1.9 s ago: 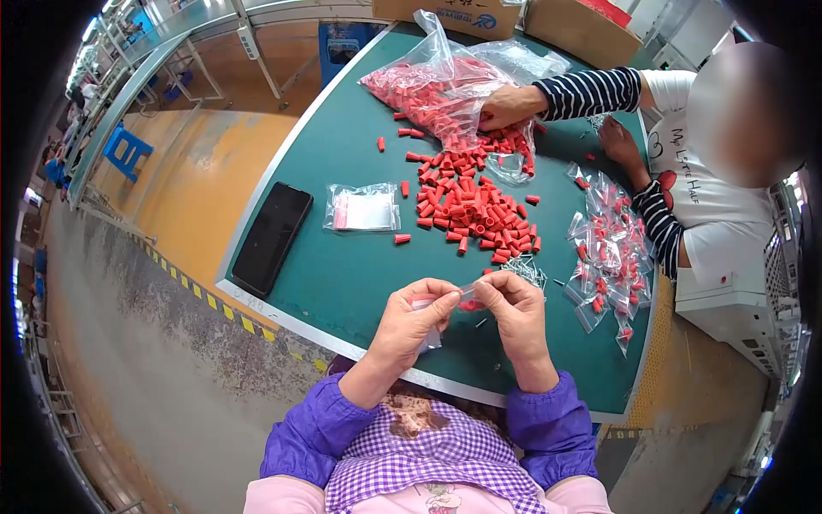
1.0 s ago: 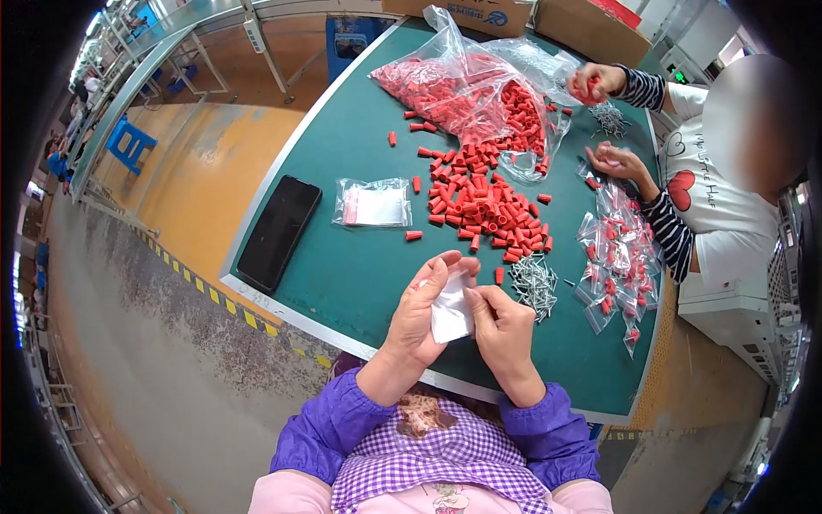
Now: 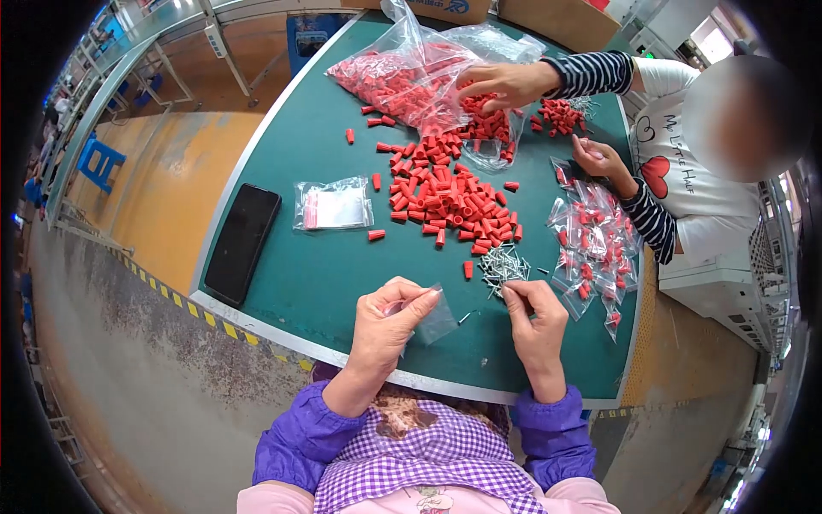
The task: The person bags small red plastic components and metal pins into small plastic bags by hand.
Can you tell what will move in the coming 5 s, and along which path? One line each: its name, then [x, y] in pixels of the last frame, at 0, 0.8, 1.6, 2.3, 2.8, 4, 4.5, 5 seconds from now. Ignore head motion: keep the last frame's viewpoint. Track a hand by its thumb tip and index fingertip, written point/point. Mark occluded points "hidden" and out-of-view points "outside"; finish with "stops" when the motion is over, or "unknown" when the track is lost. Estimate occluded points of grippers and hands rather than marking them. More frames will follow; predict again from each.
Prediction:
small bundle of empty clear zip bags: [396, 316] [401, 313] [409, 311] [386, 294] hidden [385, 296] [399, 292] [403, 311]
small clear zip bag: [432, 315] [424, 307] [430, 303] [403, 285] [406, 284] [441, 288] [436, 282] [552, 237]
pinch of metal pins: hidden [493, 258] [430, 306] [404, 288] hidden hidden hidden hidden
pair of red plastic caps: hidden hidden hidden [432, 241] [416, 271] [445, 297] [499, 270] [547, 244]
left hand: [434, 296]/[433, 298] [441, 308]/[431, 303] [444, 304]/[427, 296] [421, 288]/[403, 280] [423, 283]/[407, 272] [422, 284]/[418, 276] [438, 281]/[436, 273] [400, 260]/[418, 249]
right hand: [508, 290]/[511, 286] [503, 276]/[501, 274] [458, 279]/[459, 266] [439, 245]/[435, 233] [424, 275]/[425, 258] [454, 273]/[449, 267] [451, 273]/[453, 273] [563, 230]/[565, 225]

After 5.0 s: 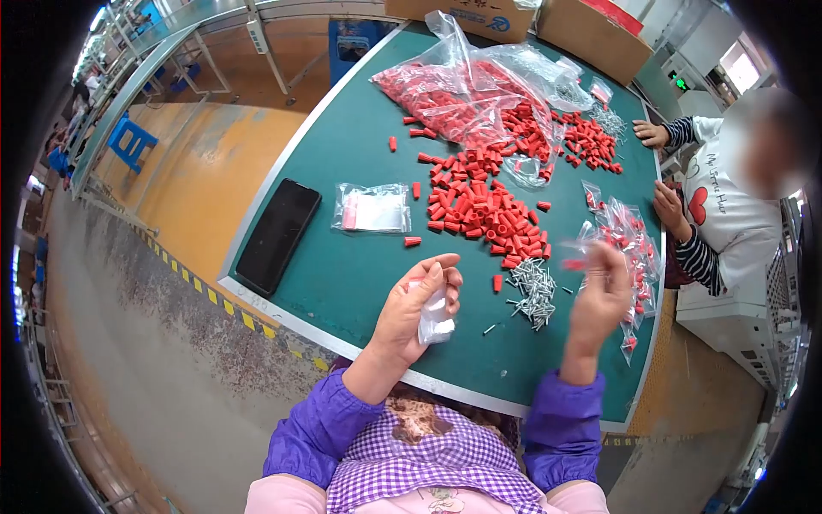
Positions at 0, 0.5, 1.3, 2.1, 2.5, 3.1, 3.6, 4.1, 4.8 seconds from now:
small bundle of empty clear zip bags: [434, 316] [441, 314] [433, 326] [421, 309] [430, 316] [447, 314] [454, 314] [432, 306] [424, 305]
small clear zip bag: hidden hidden [459, 309] [455, 306] [465, 316] [473, 310] [479, 308] [460, 296] [452, 296]
pinch of metal pins: hidden hidden hidden hidden [519, 303] [543, 278] [539, 279] [506, 319] [490, 330]
left hand: [436, 267]/[454, 259] [435, 264]/[449, 254] [456, 288]/[462, 285] [463, 297]/[454, 300] [468, 310]/[466, 305] [481, 312]/[483, 301] [486, 312]/[484, 304] [465, 300]/[462, 293] [459, 301]/[456, 294]
right hand: [591, 251]/[592, 247] [451, 302]/[455, 304] [471, 315]/[471, 313] [530, 320]/[531, 306] [526, 306]/[529, 301] [546, 280]/[544, 273] [543, 281]/[541, 277] [511, 319]/[514, 312] [496, 334]/[496, 327]

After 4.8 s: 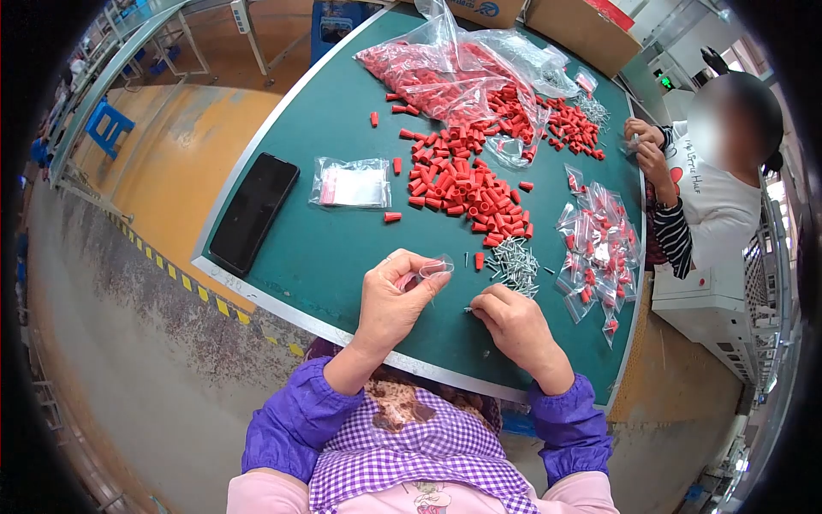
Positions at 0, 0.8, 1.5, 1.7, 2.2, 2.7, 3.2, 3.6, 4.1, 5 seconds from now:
small bundle of empty clear zip bags: [406, 281] [411, 292] [380, 272] [385, 268] [394, 277] [388, 276] [388, 276] [401, 276] [394, 294] [410, 296]
small clear zip bag: [434, 272] [433, 281] [402, 257] [407, 256] [409, 267] [426, 277] [438, 273] [443, 271] hidden hidden
pinch of metal pins: [473, 308] [433, 281] [402, 259] hidden hidden hidden hidden hidden hidden hidden
pair of red plastic caps: hidden hidden [439, 199] [417, 227] [410, 264] [427, 284] [441, 279] [443, 275] hidden hidden
left hand: [442, 277]/[439, 270] [444, 286]/[436, 271] [411, 264]/[402, 251] [416, 257]/[408, 244] [417, 268]/[416, 246] [424, 263]/[431, 252] [425, 269]/[422, 266] [441, 268]/[437, 263] [396, 245]/[415, 240] [391, 244]/[412, 242]
right hand: [479, 313]/[479, 306] [463, 263]/[464, 250] [434, 209]/[435, 193] [419, 223]/[422, 211] [422, 270]/[420, 257] [437, 264]/[435, 261] [456, 258]/[452, 255] [451, 264]/[450, 262] [592, 231]/[592, 229] [466, 263]/[458, 261]

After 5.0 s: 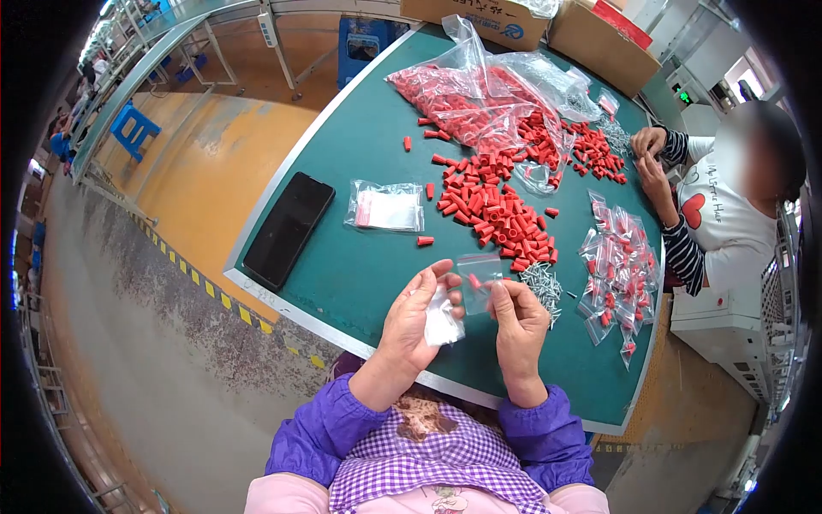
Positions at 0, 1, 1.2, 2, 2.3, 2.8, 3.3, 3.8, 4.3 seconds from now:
small clear zip bag: [480, 284] [463, 317] [467, 318] [468, 314] [466, 309] [455, 305] [453, 299] [454, 300] [474, 307]
pinch of metal pins: hidden hidden [525, 274] [471, 310] [467, 310] [457, 306] hidden hidden hidden
red plastic cap: [506, 284] [506, 284] [506, 284] [506, 284] [506, 282] [494, 281] [478, 278] [478, 295] [477, 311]
red plastic cap: [474, 281] [474, 281] [474, 281] [474, 281] [474, 281] [471, 280] [453, 295] [462, 303] [471, 311]
left hand: [425, 268]/[444, 266] [472, 310]/[467, 307] [473, 311]/[472, 308] [479, 317]/[465, 307] [474, 316]/[462, 303] [463, 311]/[449, 296] [466, 303]/[448, 288] [463, 303]/[456, 287] [467, 300]/[476, 286]
right hand: [495, 288]/[488, 286] [522, 298]/[524, 285] [522, 291]/[525, 286] [486, 315]/[488, 303] [502, 291]/[510, 280] [472, 285]/[476, 276] [473, 290]/[471, 278] [465, 305]/[463, 293] [490, 291]/[487, 289]

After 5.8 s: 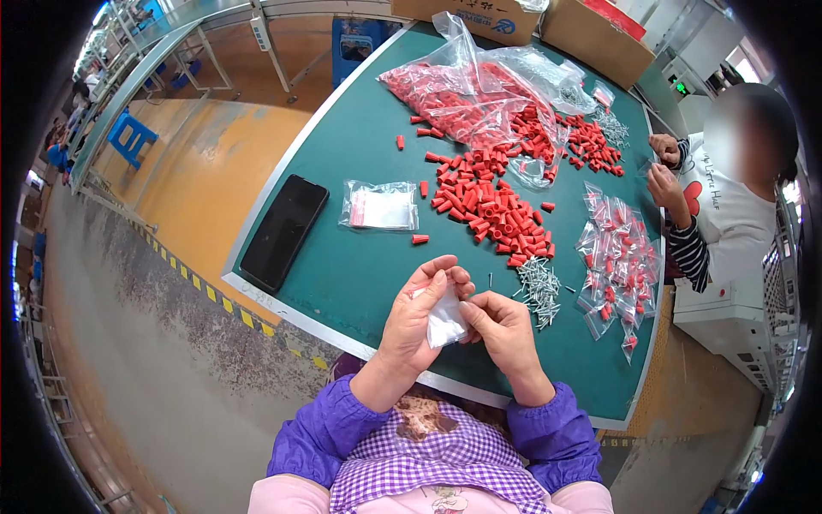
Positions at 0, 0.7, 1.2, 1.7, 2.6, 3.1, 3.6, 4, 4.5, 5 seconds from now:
small bundle of empty clear zip bags: [444, 317] [437, 329] [431, 329] [428, 318] [446, 318] [443, 314] [410, 309] [404, 301] hidden hidden
small clear zip bag: hidden [473, 301] [465, 331] [460, 318] [468, 312] [460, 310] [425, 301] [418, 295] [420, 286] [428, 279]
pinch of metal pins: hidden hidden hidden [526, 301] [506, 300] [467, 307] [425, 304] hidden hidden hidden
red plastic cap: [420, 239] [420, 239] [420, 239] [420, 239] [420, 239] [420, 239] [419, 239] [426, 245] [437, 254] [450, 264]
red plastic cap: hidden hidden hidden hidden hidden hidden hidden [431, 204] [439, 195] [427, 280]
left hand: [440, 272]/[451, 260] [435, 280]/[457, 273] [463, 310]/[466, 306] [467, 312]/[459, 315] [485, 319]/[465, 313] [478, 308]/[467, 298] [452, 298]/[437, 296] [444, 291]/[427, 293] [445, 283]/[426, 285] [450, 279]/[431, 277]
right hand: [460, 308]/[460, 313] [487, 295]/[481, 297] [517, 309]/[517, 305] [532, 313]/[530, 304] [505, 302]/[507, 296] [474, 312]/[477, 300] [423, 247]/[422, 229] [441, 207]/[436, 194] [456, 212]/[452, 204] [441, 277]/[434, 263]

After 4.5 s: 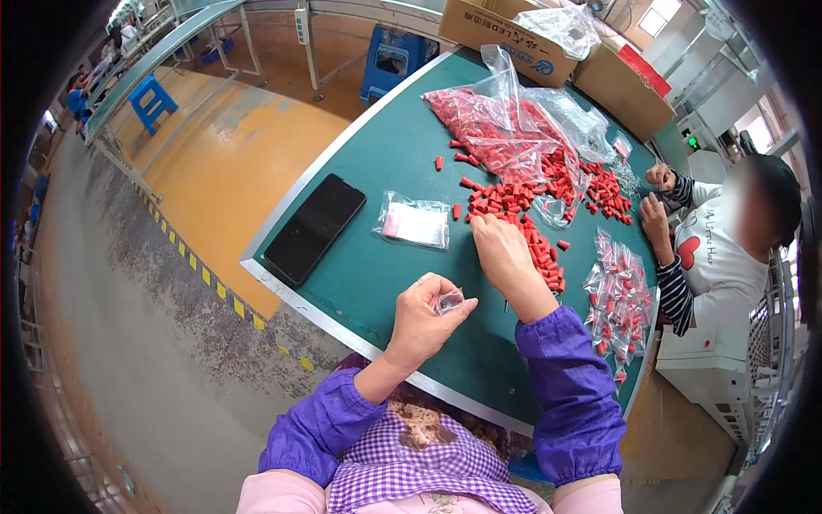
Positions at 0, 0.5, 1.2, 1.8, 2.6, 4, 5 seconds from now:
small bundle of empty clear zip bags: hidden hidden hidden [464, 341] [462, 329] [478, 323] [483, 322]
small clear zip bag: [450, 302] [457, 297] [472, 303] [500, 310] [507, 313] [515, 310] hidden
red plastic cap: [469, 274] [482, 285] [470, 304] [487, 310] [508, 317] [513, 316] hidden
red plastic cap: [471, 220] [455, 297] [468, 306] [485, 311] [505, 317] [512, 316] hidden
left hand: [473, 302]/[455, 302] [478, 299]/[459, 295] [485, 307]/[477, 294] [498, 310]/[514, 295] [496, 309]/[495, 307] [512, 307]/[508, 304] [484, 281]/[497, 269]
right hand: [485, 238]/[482, 230] [476, 296]/[473, 282] [488, 303]/[486, 290] [505, 307]/[505, 296] [520, 302]/[516, 298] [521, 304]/[518, 301] [508, 308]/[508, 314]

